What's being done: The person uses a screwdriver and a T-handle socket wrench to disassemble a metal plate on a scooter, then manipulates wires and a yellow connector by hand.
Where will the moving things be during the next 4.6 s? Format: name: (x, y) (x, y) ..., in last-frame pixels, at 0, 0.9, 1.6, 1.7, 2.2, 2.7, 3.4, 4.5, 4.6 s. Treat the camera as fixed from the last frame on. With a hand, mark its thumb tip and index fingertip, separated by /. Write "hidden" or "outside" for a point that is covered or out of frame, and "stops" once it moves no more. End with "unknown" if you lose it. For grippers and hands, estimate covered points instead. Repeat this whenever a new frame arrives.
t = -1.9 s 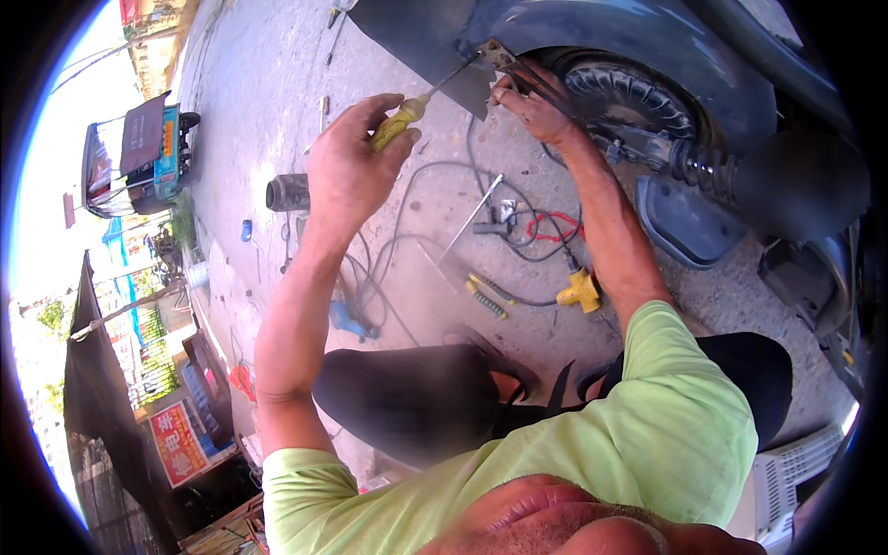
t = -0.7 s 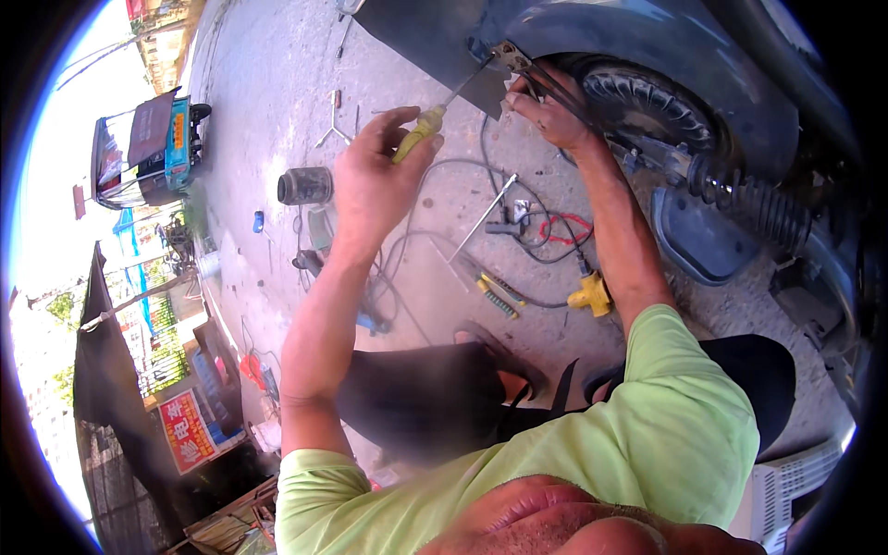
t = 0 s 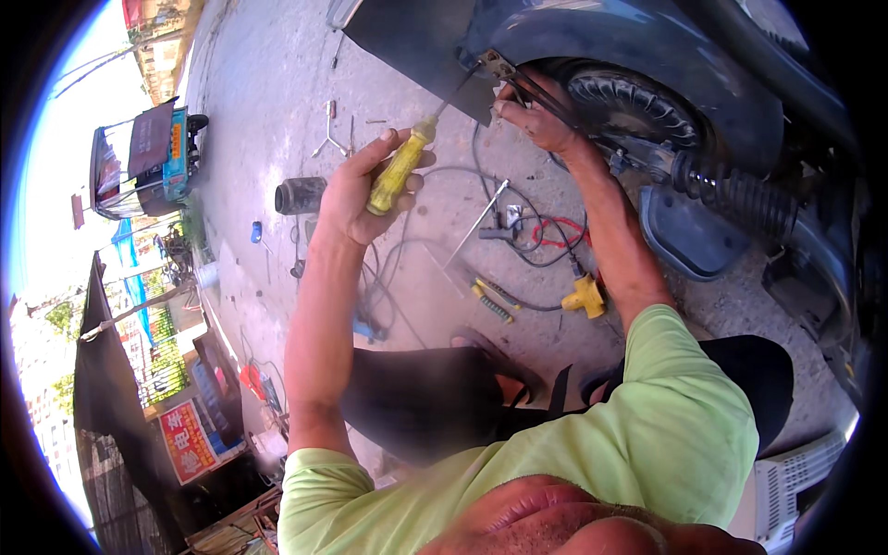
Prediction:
left hand: (400, 133)/(415, 131) (424, 136)/(437, 134) (410, 142)/(430, 146) (417, 141)/(424, 133) (407, 138)/(418, 130) (414, 135)/(423, 126) (428, 142)/(417, 112) (422, 142)/(409, 115) (421, 144)/(411, 116)

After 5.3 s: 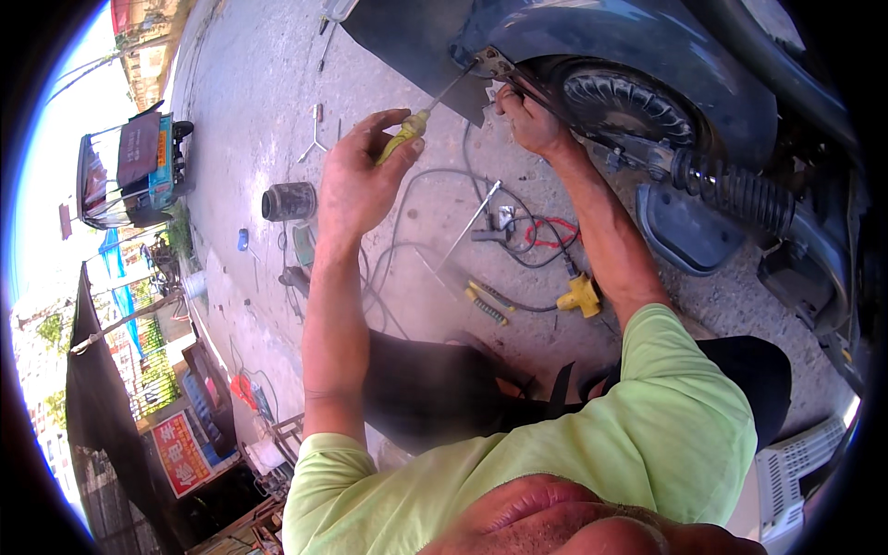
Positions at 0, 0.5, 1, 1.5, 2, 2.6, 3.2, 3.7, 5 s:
yellow-handled screwdriver: (420, 118) (417, 120) (420, 97) (427, 126) (424, 113) (419, 127) (413, 114) (418, 124) (421, 121)
left hand: (416, 142)/(404, 116) (402, 123)/(406, 114) (410, 124)/(405, 95) (406, 128)/(430, 136) (416, 125)/(403, 111) (398, 129)/(416, 125) (403, 121)/(407, 128) (373, 115)/(402, 127) (411, 137)/(414, 123)
right hand: (507, 93)/(504, 102) (495, 90)/(495, 79) (498, 105)/(506, 98) (496, 96)/(508, 91) (502, 107)/(509, 92) (493, 102)/(493, 92) (495, 106)/(503, 93) (498, 105)/(506, 91) (500, 112)/(506, 98)

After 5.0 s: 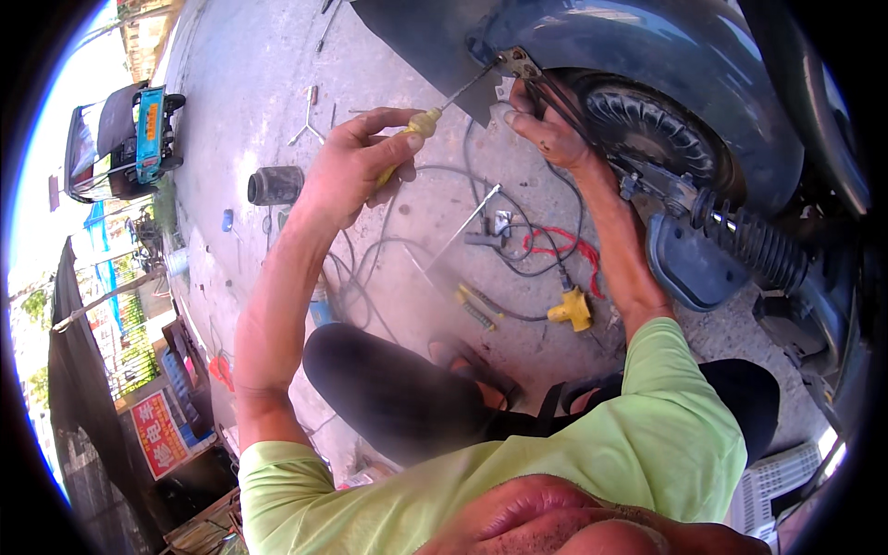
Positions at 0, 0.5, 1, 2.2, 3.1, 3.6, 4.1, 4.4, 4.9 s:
yellow-handled screwdriver: (427, 121) (399, 139) (415, 142) (385, 152) (380, 278) (403, 276) (398, 298) stops
small silver combination wrench: hidden hidden hidden hidden (520, 126) (520, 121) (523, 129) (486, 242) (477, 263)
left hand: (415, 138)/(419, 122) (423, 149)/(419, 112) (415, 125)/(421, 127) (429, 138)/(416, 104) (407, 250)/(407, 240) (432, 265)/(438, 249) (428, 267)/(433, 252) (439, 239)/(443, 215) (471, 265)/(479, 253)
right hand: (513, 118)/(521, 103) (518, 116)/(527, 104) (513, 112)/(523, 103) (519, 112)/(522, 96) (516, 80)/(533, 98) (518, 89)/(530, 101) (515, 100)/(508, 86) (494, 247)/(490, 231) (528, 238)/(527, 211)

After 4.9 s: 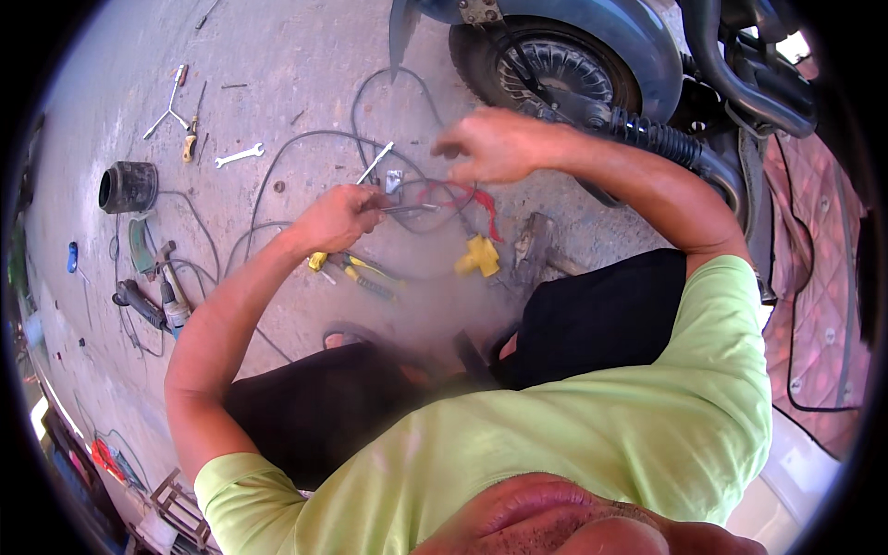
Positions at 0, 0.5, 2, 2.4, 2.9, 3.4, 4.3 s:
small silver combination wrench: (393, 210) (359, 217) (304, 222) stops
T-handle socket wrench: (364, 178) (364, 178) (364, 178) (352, 201) (358, 174) (391, 168) (500, 209)
left hand: (378, 218)/(382, 209) (342, 222)/(342, 217) (327, 244)/(323, 223) (336, 236)/(327, 234) (320, 145)/(364, 172) (334, 161)/(337, 201) (432, 234)/(432, 279)
right hand: (455, 169)/(443, 150) (534, 65)/(543, 64) (527, 63)/(541, 58) (524, 66)/(532, 56) (522, 64)/(531, 55) (524, 67)/(530, 56) (539, 74)/(550, 79)

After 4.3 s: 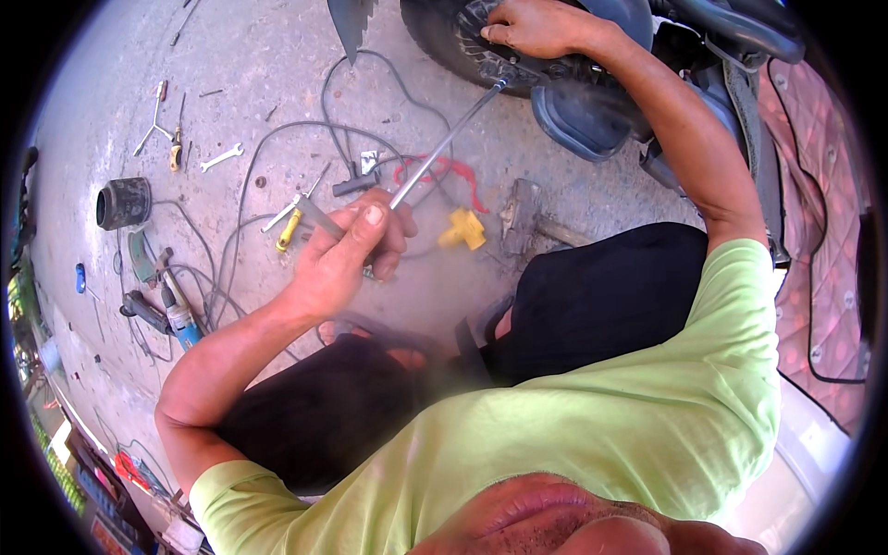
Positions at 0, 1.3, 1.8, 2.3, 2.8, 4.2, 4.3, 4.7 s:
T-handle socket wrench: (427, 162) (473, 163) (491, 164) (478, 174) (473, 168) stops
left hand: (373, 203)/(389, 251) (450, 292)/(441, 264) (458, 304)/(453, 281) (381, 257)/(394, 208) (439, 280)/(449, 224) (426, 270)/(440, 225) (426, 271)/(435, 224) (442, 276)/(427, 234)
right hand: (490, 29)/(508, 36) (501, 41)/(510, 41) (483, 159)/(503, 179) (468, 148)/(473, 179) (466, 145)/(465, 174) (469, 139)/(466, 161) stops

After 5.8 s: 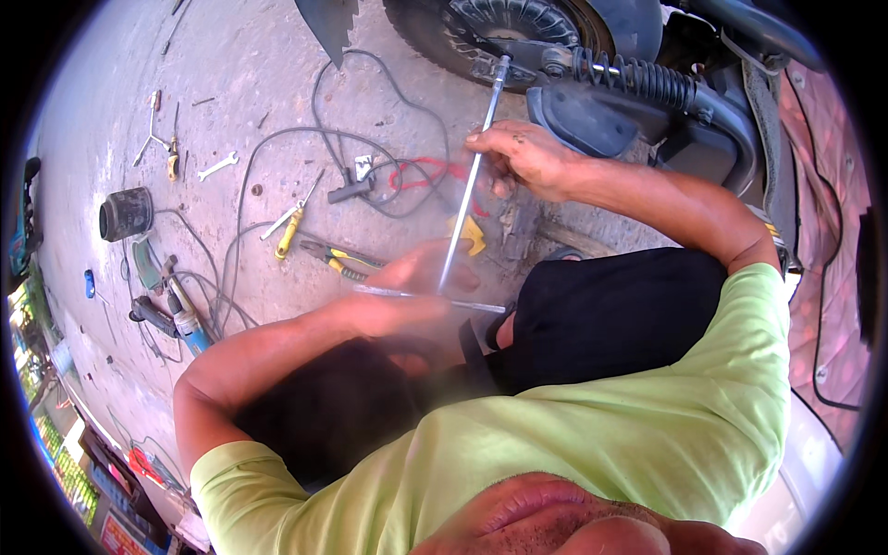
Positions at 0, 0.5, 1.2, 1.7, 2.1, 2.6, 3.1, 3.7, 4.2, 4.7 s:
left hand: (444, 316)/(458, 251) (454, 304)/(462, 261) (465, 282)/(460, 255) (477, 289)/(472, 253) (469, 287)/(458, 248) (466, 290)/(451, 254) (471, 325)/(468, 281) (494, 328)/(456, 281) (496, 322)/(438, 272) (493, 317)/(444, 283)

